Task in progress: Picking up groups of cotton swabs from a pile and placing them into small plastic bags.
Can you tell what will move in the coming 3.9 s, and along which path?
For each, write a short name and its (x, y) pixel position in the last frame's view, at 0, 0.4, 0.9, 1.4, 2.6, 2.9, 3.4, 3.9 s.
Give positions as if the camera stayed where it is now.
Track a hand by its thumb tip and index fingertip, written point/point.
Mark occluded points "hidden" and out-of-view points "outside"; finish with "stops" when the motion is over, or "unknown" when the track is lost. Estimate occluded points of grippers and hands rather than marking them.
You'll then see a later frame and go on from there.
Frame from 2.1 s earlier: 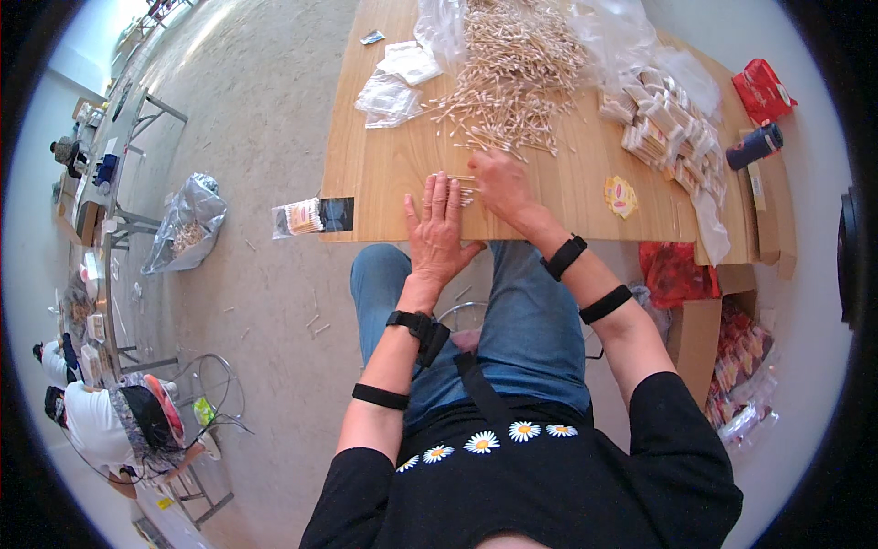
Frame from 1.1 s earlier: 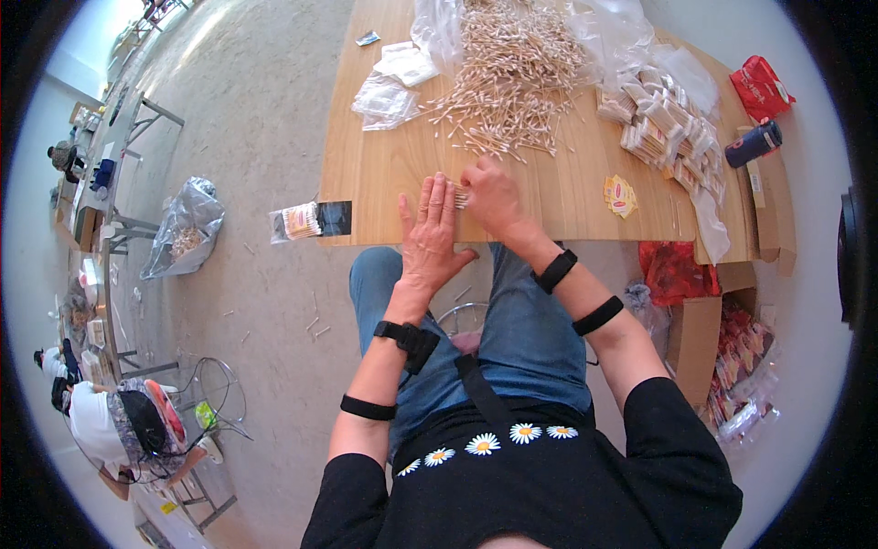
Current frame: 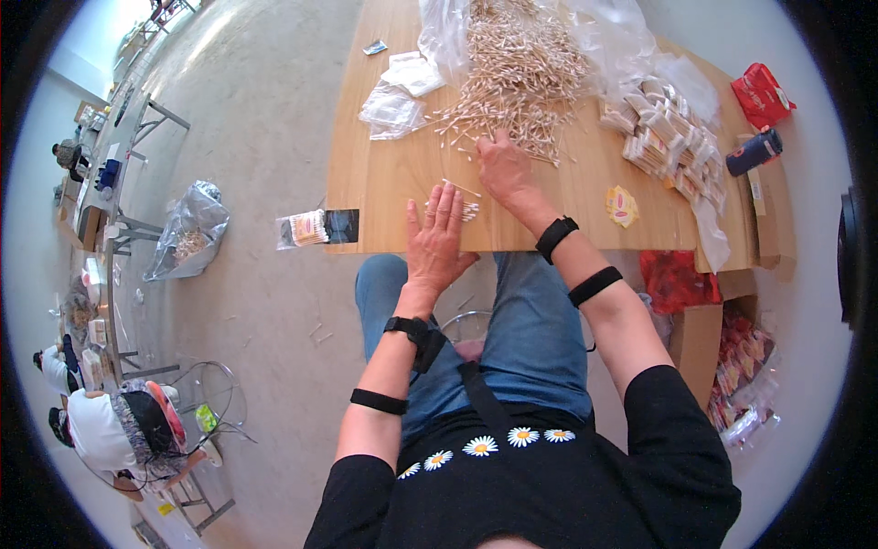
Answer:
right hand: (484, 153)/(485, 154) (495, 143)/(497, 145) (469, 188)/(472, 185) (464, 154)/(463, 144) (480, 177)/(480, 177) (477, 186)/(476, 184) (517, 157)/(515, 154) (510, 151)/(507, 147)

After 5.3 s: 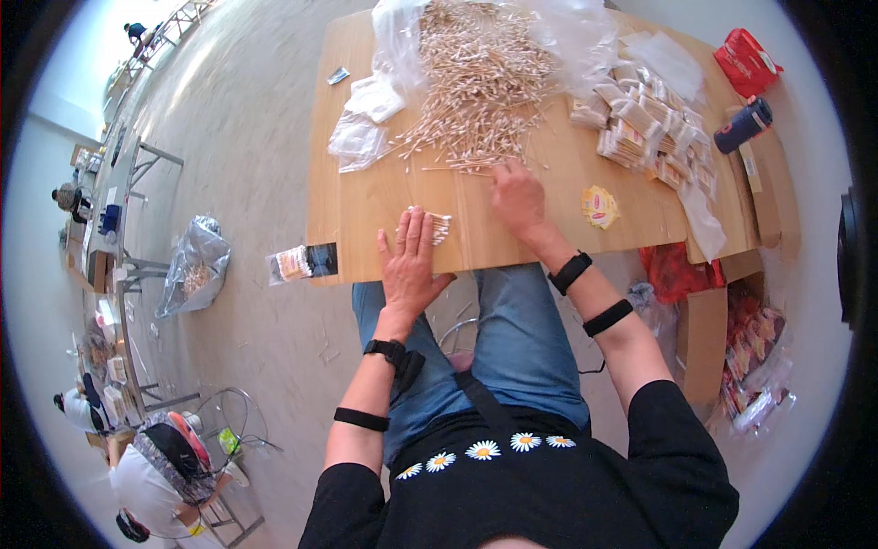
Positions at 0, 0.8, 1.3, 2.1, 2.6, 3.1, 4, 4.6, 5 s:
bunch of cotton swabs: hidden (428, 230) (434, 231) (440, 227) hidden hidden (397, 238) stops
right hand: (495, 183)/(494, 177) (496, 172)/(495, 164) (447, 175)/(441, 162) (458, 279)/(447, 206) (454, 279)/(444, 199) (439, 279)/(436, 209) (413, 287)/(407, 224) (413, 281)/(404, 221) (410, 277)/(401, 219)

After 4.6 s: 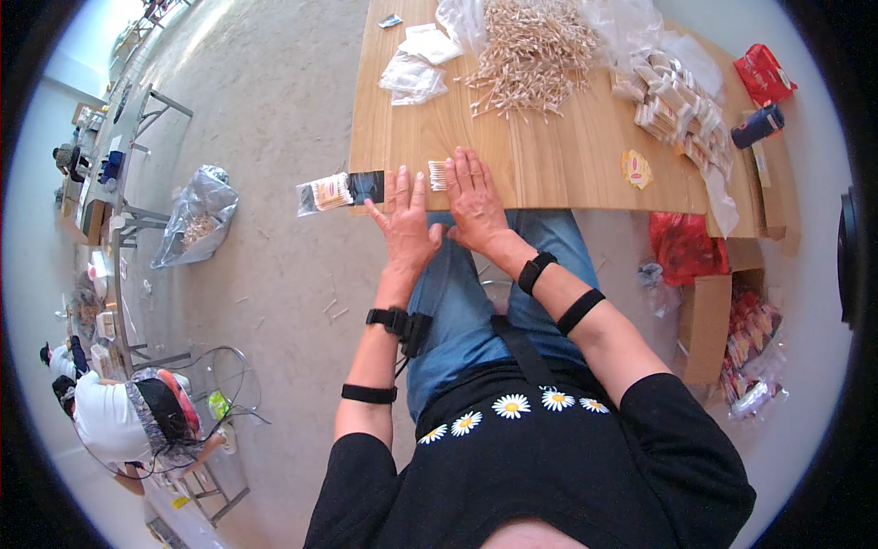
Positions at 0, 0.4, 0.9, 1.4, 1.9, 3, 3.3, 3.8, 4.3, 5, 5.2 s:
left hand: (437, 230)/(420, 175) (440, 224)/(428, 187) (442, 219)/(429, 184) (443, 222)/(428, 186) (441, 225)/(430, 192) (441, 221)/(429, 191) (440, 225)/(429, 194) (429, 207)/(427, 182) (427, 203)/(426, 184) (423, 203)/(426, 181) (422, 194)/(424, 172)
right hand: (450, 226)/(452, 161) (448, 221)/(450, 158) (448, 215)/(449, 161) (449, 216)/(449, 160) (445, 219)/(449, 160) (446, 215)/(448, 161) stops

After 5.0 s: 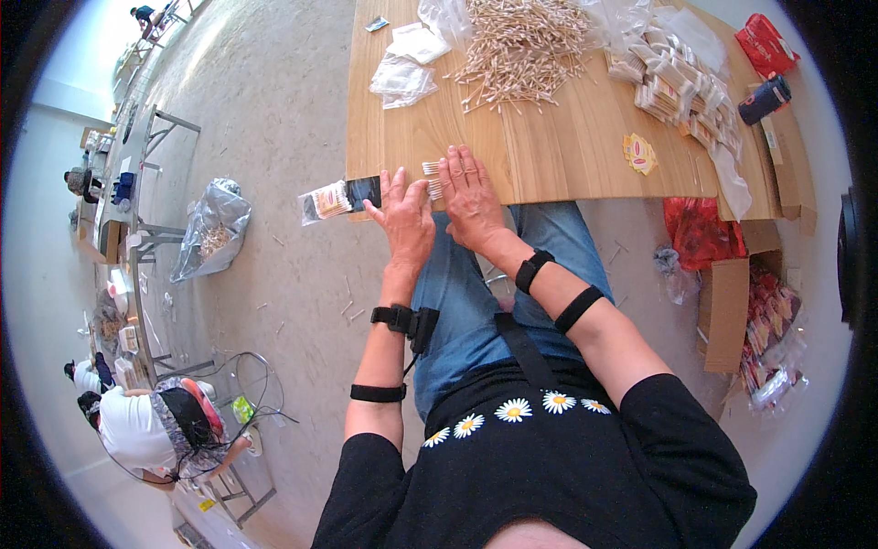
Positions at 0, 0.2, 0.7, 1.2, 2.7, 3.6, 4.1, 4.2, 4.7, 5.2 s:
small clear plastic bag with label: (324, 203) (324, 203) (324, 203) (324, 203) (324, 203) (322, 204) (329, 202) (328, 203) (313, 204) (303, 204)
bunch of cotton swabs: (436, 180) (435, 181) (435, 181) (433, 182) (454, 175) (450, 182) (385, 194) (372, 194) stops
left hand: (423, 204)/(425, 182) (422, 196)/(422, 173) (420, 191)/(422, 171) (426, 203)/(421, 178) (441, 214)/(430, 165) (334, 206)/(346, 215) (330, 192)/(341, 194) (331, 193)/(340, 193) (326, 195)/(331, 194) (321, 194)/(330, 194)
right hand: (454, 208)/(444, 162) (453, 212)/(444, 161) (451, 218)/(445, 160) (450, 213)/(443, 161) (468, 219)/(470, 150) (462, 230)/(454, 162) (397, 242)/(389, 172) (382, 237)/(376, 172) (376, 230)/(377, 165) unknown

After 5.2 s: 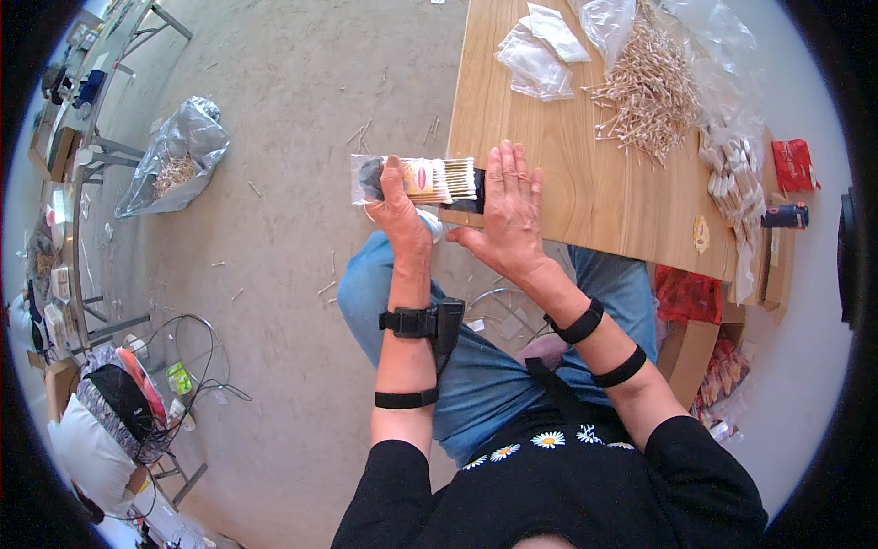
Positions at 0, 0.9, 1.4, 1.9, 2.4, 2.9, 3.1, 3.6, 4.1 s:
bunch of cotton swabs: (452, 179) (452, 179) (449, 179) (442, 179) (436, 178) (427, 181) (420, 180) (413, 177) (405, 176)
left hand: (391, 160)/(400, 165) (394, 159)/(402, 165) (393, 159)/(402, 163) (388, 158)/(396, 162) (373, 157)/(387, 162) (400, 162)/(398, 162) (408, 162)/(402, 160) (399, 158)/(395, 158) (401, 156)/(402, 159)

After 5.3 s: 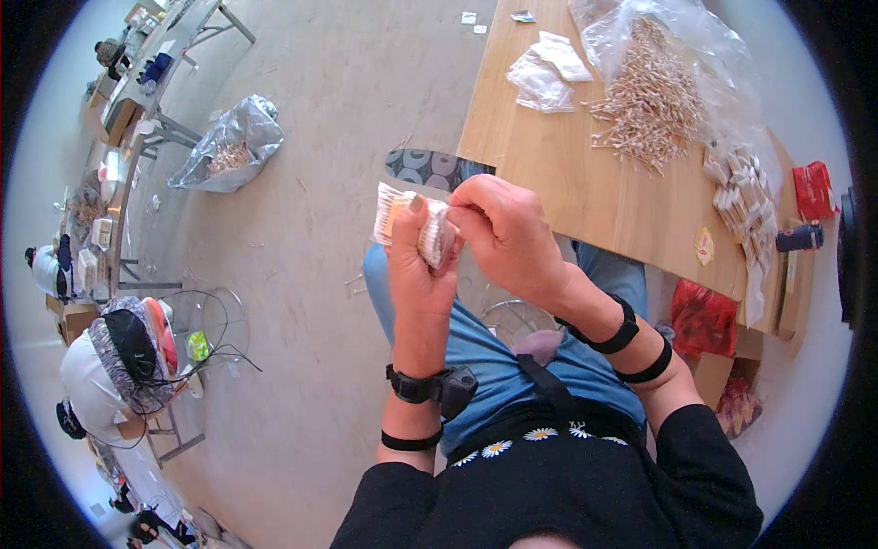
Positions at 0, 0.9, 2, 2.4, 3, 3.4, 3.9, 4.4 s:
small clear plastic bag with label: (416, 224) (576, 233) (629, 272) (628, 301) (641, 303) (643, 311) (648, 268) (641, 303)
bunch of cotton swabs: (416, 224) (576, 233) (628, 274) (626, 305) (640, 307) (641, 317) (645, 272) (641, 305)
left hand: (412, 200)/(417, 205) (577, 200)/(566, 200) (607, 263)/(583, 186) (632, 273)/(645, 239) (640, 281)/(649, 265) (639, 276)/(639, 250) (644, 293)/(656, 255) (646, 304)/(650, 288)
right hand: (454, 213)/(461, 210) (620, 261)/(612, 268) (642, 276)/(646, 272) (645, 291)/(651, 283) (660, 292)/(666, 286) (662, 296)/(666, 292) (670, 245)/(660, 261) (654, 277)/(650, 275)

